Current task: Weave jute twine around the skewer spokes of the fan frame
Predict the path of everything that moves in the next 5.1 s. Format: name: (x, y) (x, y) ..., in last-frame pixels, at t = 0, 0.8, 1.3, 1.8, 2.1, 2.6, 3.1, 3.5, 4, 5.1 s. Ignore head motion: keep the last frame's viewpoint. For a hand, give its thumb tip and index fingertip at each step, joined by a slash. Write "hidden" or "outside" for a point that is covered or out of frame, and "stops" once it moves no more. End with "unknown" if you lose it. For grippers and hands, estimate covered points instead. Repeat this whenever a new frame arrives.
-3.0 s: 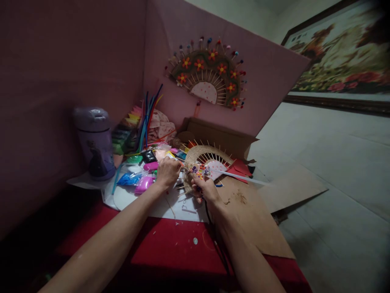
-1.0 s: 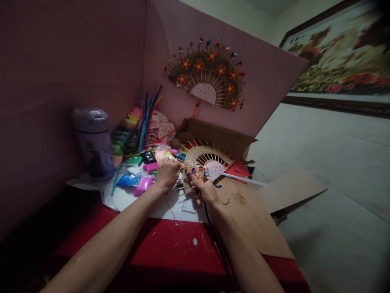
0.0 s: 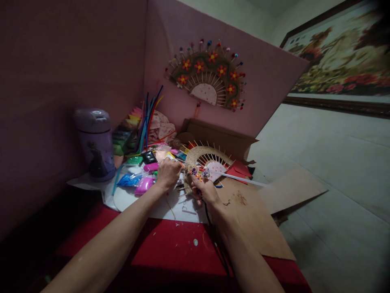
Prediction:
floral-patterned hot glue gun: (201, 174) (228, 169) (243, 200) (247, 202) stops
right hand: (192, 175)/(193, 184) (219, 171)/(220, 180) (247, 208)/(242, 197) (193, 179)/(188, 176) (187, 178)/(180, 173) (188, 177)/(182, 172) (192, 171)/(184, 165) (192, 170)/(185, 166) (194, 174)/(188, 171) (191, 175)/(185, 172)

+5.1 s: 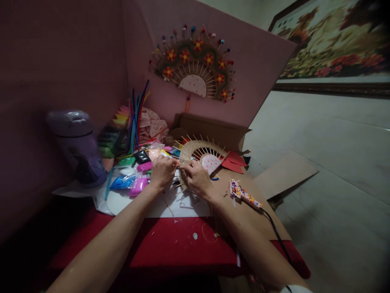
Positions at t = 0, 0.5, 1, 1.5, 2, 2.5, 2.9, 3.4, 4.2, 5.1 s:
jute-woven skewer fan frame: (202, 154) (201, 154) (202, 154) (201, 156) (199, 157) (198, 155) (198, 153) (207, 151) (214, 148) (212, 148)
left hand: (177, 165)/(176, 166) (173, 165)/(177, 167) (173, 165)/(177, 166) (176, 161)/(178, 160) (175, 161)/(177, 159) (176, 159)/(175, 158) (176, 156)/(175, 155) (168, 147)/(172, 152) (192, 166)/(194, 167) (188, 166)/(189, 166)
right hand: (185, 171)/(179, 168) (184, 171)/(178, 168) (191, 169)/(185, 166) (212, 175)/(205, 172) (213, 170)/(207, 162) (209, 165)/(202, 157) (211, 164)/(205, 157) (218, 162)/(217, 151) (232, 163)/(230, 151) (229, 163)/(227, 152)

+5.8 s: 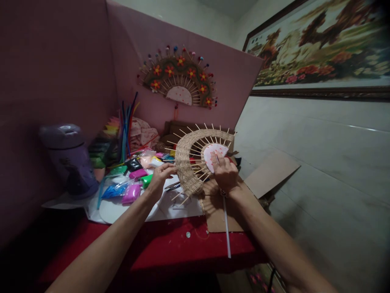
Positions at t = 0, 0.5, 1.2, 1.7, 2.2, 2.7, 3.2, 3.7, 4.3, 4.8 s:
jute-woven skewer fan frame: (199, 151) (200, 151) (198, 151) (197, 152) (198, 152) (205, 148) (210, 143) (224, 134) (207, 144) (194, 152)
left hand: (176, 169)/(178, 170) (177, 169)/(180, 169) (177, 171)/(179, 169) (174, 169)/(177, 169) (175, 169)/(176, 169) (163, 161)/(169, 163) (171, 165)/(174, 172) (176, 166)/(177, 176) (190, 174)/(191, 174) (180, 168)/(183, 169)
right hand: (216, 163)/(212, 153) (216, 163)/(214, 152) (215, 163)/(212, 153) (215, 164)/(211, 153) (215, 164)/(211, 153) (216, 159)/(219, 147) (218, 155)/(221, 143) (223, 148)/(216, 151) (214, 156)/(206, 163) (199, 162)/(194, 166)

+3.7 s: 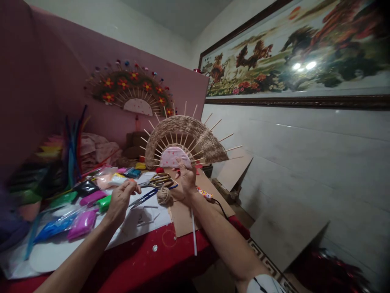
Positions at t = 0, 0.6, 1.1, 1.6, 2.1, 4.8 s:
jute-woven skewer fan frame: (179, 144) (165, 155) (155, 164) (139, 160) (133, 158) (135, 165)
left hand: (136, 183)/(139, 193) (152, 187)/(155, 186) (142, 183)/(146, 184) (122, 178)/(125, 176) (119, 179)/(121, 176) (120, 182)/(122, 179)
right hand: (179, 157)/(176, 160) (173, 165)/(168, 173) (160, 174)/(156, 178) (161, 205)/(160, 214) (185, 183)/(184, 190) unknown

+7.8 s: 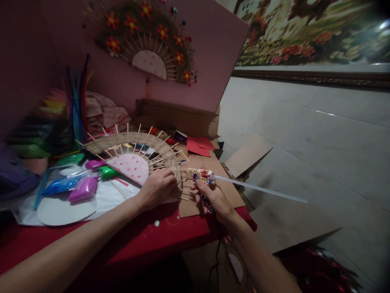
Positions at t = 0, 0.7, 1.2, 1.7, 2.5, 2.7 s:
left hand: (177, 182)/(175, 185) (179, 180)/(183, 179) stops

